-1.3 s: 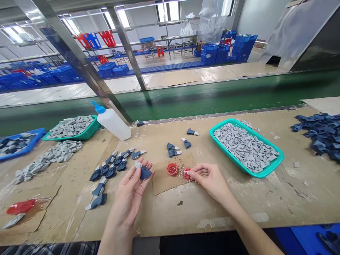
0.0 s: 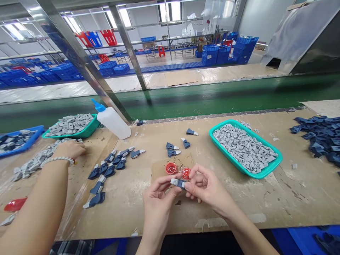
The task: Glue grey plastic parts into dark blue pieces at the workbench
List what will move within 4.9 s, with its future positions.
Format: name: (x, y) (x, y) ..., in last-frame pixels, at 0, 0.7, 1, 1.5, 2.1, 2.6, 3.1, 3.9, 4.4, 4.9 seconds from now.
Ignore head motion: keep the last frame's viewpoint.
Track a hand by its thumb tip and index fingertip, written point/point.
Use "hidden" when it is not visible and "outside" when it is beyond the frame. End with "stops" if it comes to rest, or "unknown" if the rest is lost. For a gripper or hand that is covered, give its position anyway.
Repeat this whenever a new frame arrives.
dark blue piece with grey tip: (178, 183) (135, 164) (137, 162) (132, 164) (132, 164) (132, 164) (132, 164) (132, 164) (132, 164) hidden
dark blue piece with grey tip: (173, 152) (173, 152) (173, 152) (174, 151) (163, 147) (149, 163) (153, 169) (179, 176) (182, 177) hidden
small grey plastic part: hidden hidden hidden (219, 154) (185, 170) (185, 170) (185, 172) hidden hidden hidden
left hand: (180, 184)/(174, 177) (140, 168)/(134, 156) (134, 171)/(139, 158) (174, 150)/(172, 149) (162, 149)/(165, 145) (146, 165)/(149, 155) (151, 170)/(152, 159) (182, 180)/(180, 170) (193, 182)/(185, 165) unknown
right hand: (183, 184)/(190, 181) (241, 147)/(239, 146) (236, 147)/(238, 150) (221, 152)/(221, 153) (187, 168)/(190, 169) (186, 170)/(190, 171) (186, 172)/(190, 174) (185, 178)/(191, 177) (192, 173)/(194, 176) (237, 145)/(236, 145)

